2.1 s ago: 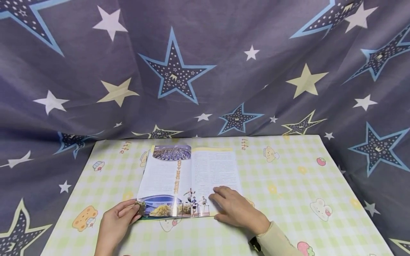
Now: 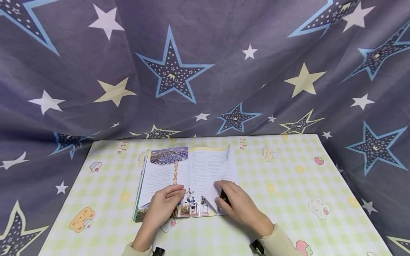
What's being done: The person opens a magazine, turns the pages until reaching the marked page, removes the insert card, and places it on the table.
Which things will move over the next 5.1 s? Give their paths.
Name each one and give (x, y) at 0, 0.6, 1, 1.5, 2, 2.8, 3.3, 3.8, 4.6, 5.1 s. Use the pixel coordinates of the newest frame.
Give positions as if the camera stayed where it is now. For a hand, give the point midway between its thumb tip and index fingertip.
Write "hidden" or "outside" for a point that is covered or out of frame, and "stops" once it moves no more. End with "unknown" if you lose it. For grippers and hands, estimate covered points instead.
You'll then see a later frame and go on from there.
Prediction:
left hand: (180, 187) (197, 189) (195, 191) (150, 196) (136, 195) (148, 190) (172, 186) (191, 183) (188, 187) (150, 192)
right hand: (210, 189) (205, 195) (204, 195) (206, 206) (206, 205) (223, 189) (221, 183) (211, 186) (206, 196) (205, 202)

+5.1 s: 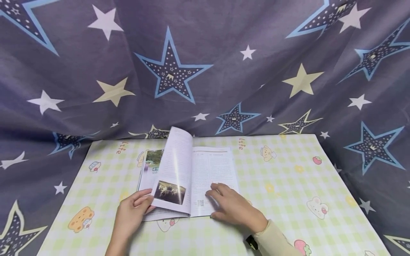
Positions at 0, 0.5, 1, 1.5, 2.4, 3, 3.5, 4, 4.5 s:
left hand: (149, 192) (132, 195) (134, 191) (140, 189) (174, 182) (196, 188) (167, 190) (135, 201) (131, 200)
right hand: (204, 202) (204, 204) (207, 206) (220, 193) (213, 191) (208, 195) (207, 196) (204, 203) (205, 204)

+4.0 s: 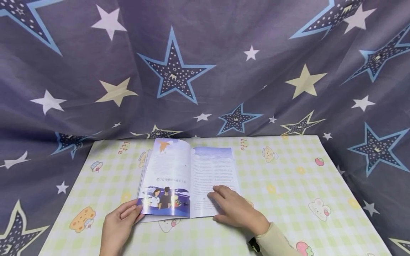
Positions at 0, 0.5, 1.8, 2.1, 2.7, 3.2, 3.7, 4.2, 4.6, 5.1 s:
left hand: (137, 201) (132, 200) (162, 188) (180, 187) (197, 188) (164, 191) (138, 200) (133, 198) (136, 196) (154, 193)
right hand: (206, 204) (207, 205) (225, 183) (216, 184) (208, 189) (206, 198) (203, 204) (213, 202) (225, 197) (229, 185)

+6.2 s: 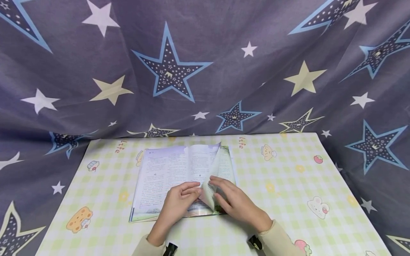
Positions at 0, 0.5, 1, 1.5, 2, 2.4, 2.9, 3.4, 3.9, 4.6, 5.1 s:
left hand: (196, 186) (172, 188) (133, 196) (130, 194) (141, 192) (145, 191) (147, 191) (168, 188) (196, 182) (179, 182) (147, 191)
right hand: (207, 187) (204, 194) (200, 204) (203, 205) (198, 206) (204, 206) (223, 199) (219, 183) (208, 187) (213, 184) (215, 182)

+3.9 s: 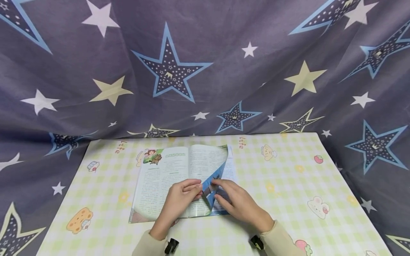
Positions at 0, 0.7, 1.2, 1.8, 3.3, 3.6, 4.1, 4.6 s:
left hand: (196, 182) (180, 183) (147, 191) (130, 201) (137, 198) (141, 197) stops
right hand: (208, 188) (213, 184) (216, 182) (214, 180) (203, 162) stops

